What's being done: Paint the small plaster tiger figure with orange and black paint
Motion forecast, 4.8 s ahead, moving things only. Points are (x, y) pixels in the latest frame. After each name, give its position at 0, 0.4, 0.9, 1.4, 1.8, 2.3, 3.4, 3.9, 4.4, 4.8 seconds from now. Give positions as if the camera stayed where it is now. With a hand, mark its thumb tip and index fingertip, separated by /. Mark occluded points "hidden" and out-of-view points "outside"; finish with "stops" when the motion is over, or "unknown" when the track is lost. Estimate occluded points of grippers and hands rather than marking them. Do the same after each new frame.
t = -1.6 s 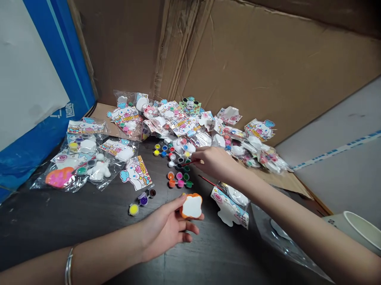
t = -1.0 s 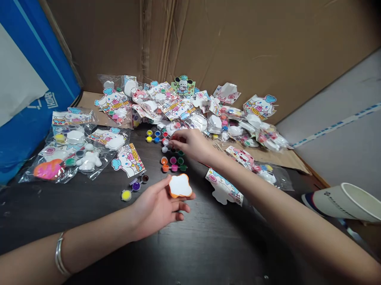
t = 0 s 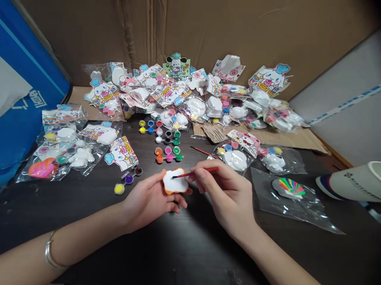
thin red paintbrush: (196, 173) (199, 174) (191, 183) (200, 179) (203, 183) (190, 179) (182, 184) (186, 184) (184, 189) (187, 142)
left hand: (170, 169)/(188, 178) (171, 169)/(188, 183) (172, 171)/(187, 185) (172, 171)/(189, 186) (173, 173)/(189, 186) (172, 170)/(187, 186) (166, 170)/(182, 185) stops
right hand: (194, 167)/(190, 177) (197, 173)/(191, 183) (191, 183)/(185, 194) (197, 179)/(190, 189) (199, 181)/(191, 192) (196, 181)/(188, 192) (194, 196)/(180, 202) (195, 194)/(182, 199) (193, 192)/(182, 201) (194, 137)/(190, 145)

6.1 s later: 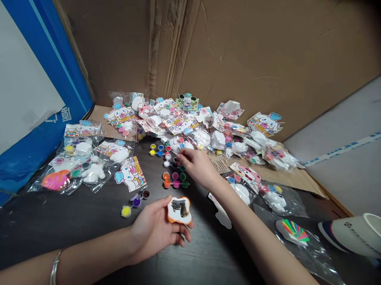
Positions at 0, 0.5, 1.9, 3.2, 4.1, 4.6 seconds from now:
small plaster tiger figure with orange edges: (179, 210) (180, 210) (182, 209) (184, 214) stops
thin red paintbrush: (179, 158) (179, 158) (209, 209) (210, 204) (210, 206) (214, 211)
left hand: (177, 195)/(186, 214) (178, 195)/(186, 214) (174, 195)/(193, 214) (183, 196)/(194, 217) (182, 198)/(194, 223) (183, 200)/(195, 225)
right hand: (178, 155)/(176, 162) (177, 157)/(175, 163) (207, 206)/(201, 216) (217, 205)/(210, 213) (212, 202)/(210, 214) (211, 204)/(209, 217)

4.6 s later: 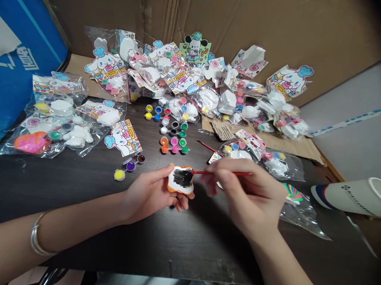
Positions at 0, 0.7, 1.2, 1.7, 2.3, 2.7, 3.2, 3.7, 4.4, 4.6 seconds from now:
thin red paintbrush: (217, 173) (210, 179) (211, 183) (205, 187) (200, 187) (191, 175) (187, 175) (184, 182) (200, 183) (188, 180)
left hand: (180, 163)/(192, 187) (171, 160)/(190, 178) (172, 160)/(190, 178) (173, 161)/(192, 182) (174, 163)/(190, 185) (174, 163)/(190, 186) (172, 164)/(189, 187) (172, 163)/(188, 186) (170, 163)/(188, 183) (172, 160)/(185, 180)
right hand: (214, 166)/(210, 179) (212, 173)/(207, 186) (216, 171)/(210, 187) (213, 172)/(204, 187) (206, 181)/(201, 198) (206, 183)/(198, 195) (199, 184)/(190, 196) (197, 186)/(186, 199) (206, 183)/(199, 200) (203, 176)/(196, 193)

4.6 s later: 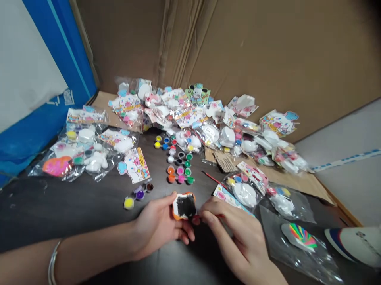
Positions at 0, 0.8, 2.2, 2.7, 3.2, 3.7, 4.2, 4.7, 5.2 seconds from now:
thin red paintbrush: (199, 214) (184, 149) (216, 212) (210, 214) (211, 222) (211, 223) (192, 178) (182, 154) (206, 158)
left hand: (183, 190)/(194, 211) (184, 189)/(193, 209) (185, 190)/(201, 209) (180, 190)/(200, 210) (180, 191)/(199, 213) (179, 191)/(199, 213) (181, 189)/(195, 208) (182, 191)/(192, 204) (182, 188)/(193, 203)
right hand: (213, 211)/(207, 228) (182, 150)/(185, 159) (228, 213)/(221, 224) (217, 216)/(212, 230) (217, 222)/(212, 237) (214, 222)/(209, 239) unknown

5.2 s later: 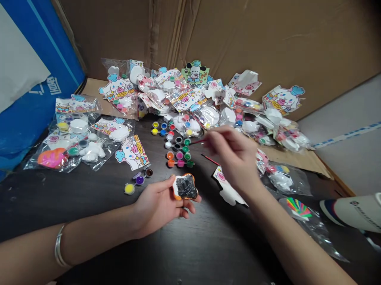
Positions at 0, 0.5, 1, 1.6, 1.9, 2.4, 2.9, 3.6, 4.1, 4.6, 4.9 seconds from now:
small plaster tiger figure with orange edges: (185, 187) (185, 190) (184, 189) (184, 190) (184, 190) (183, 189) (187, 189) (192, 192) (195, 195) stops
thin red paintbrush: (204, 140) (191, 184) (189, 193) (190, 190) (198, 179) (197, 169) (180, 138) (222, 179) (220, 179) (217, 183) (218, 185)
left hand: (180, 173)/(193, 186) (182, 172)/(194, 191) (180, 172)/(193, 193) (178, 173)/(193, 191) (179, 173)/(194, 191) (179, 173)/(191, 189) (181, 181)/(192, 185) (186, 190)/(198, 183) (189, 196)/(203, 188) stops
right hand: (205, 136)/(201, 147) (201, 180)/(195, 192) (202, 184)/(195, 199) (202, 189)/(196, 202) (205, 184)/(200, 196) (208, 162)/(202, 174) (179, 136)/(181, 144) (231, 169)/(219, 179) (229, 173)/(219, 183) (222, 182)/(212, 193) (223, 183)/(214, 195)

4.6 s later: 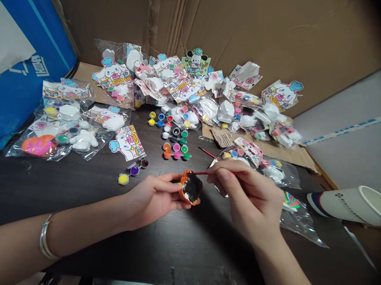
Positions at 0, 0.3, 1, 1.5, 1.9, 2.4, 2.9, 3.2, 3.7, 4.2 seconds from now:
small plaster tiger figure with orange edges: (191, 188) (191, 187) (191, 188) (191, 187) (191, 186) (189, 186) (186, 181) (186, 181) (188, 181) (189, 183)
thin red paintbrush: (214, 173) (215, 175) (206, 188) (219, 181) (216, 187) (214, 184) (182, 124) (176, 130) (206, 181) (219, 176)
left hand: (185, 188)/(198, 180) (185, 187)/(197, 180) (186, 187)/(196, 179) (185, 185)/(196, 181) (184, 183)/(195, 181) (184, 183)/(195, 180) (181, 180)/(192, 177) (181, 179)/(190, 177) (181, 180)/(194, 179) (182, 181)/(194, 178)
right hand: (219, 172)/(208, 183) (220, 173)/(210, 185) (217, 177)/(209, 189) (223, 176)/(213, 192) (217, 178)/(210, 196) (214, 175)/(207, 194) (186, 119)/(186, 131) (175, 125)/(177, 134) (217, 177)/(208, 192) (218, 169)/(210, 182)

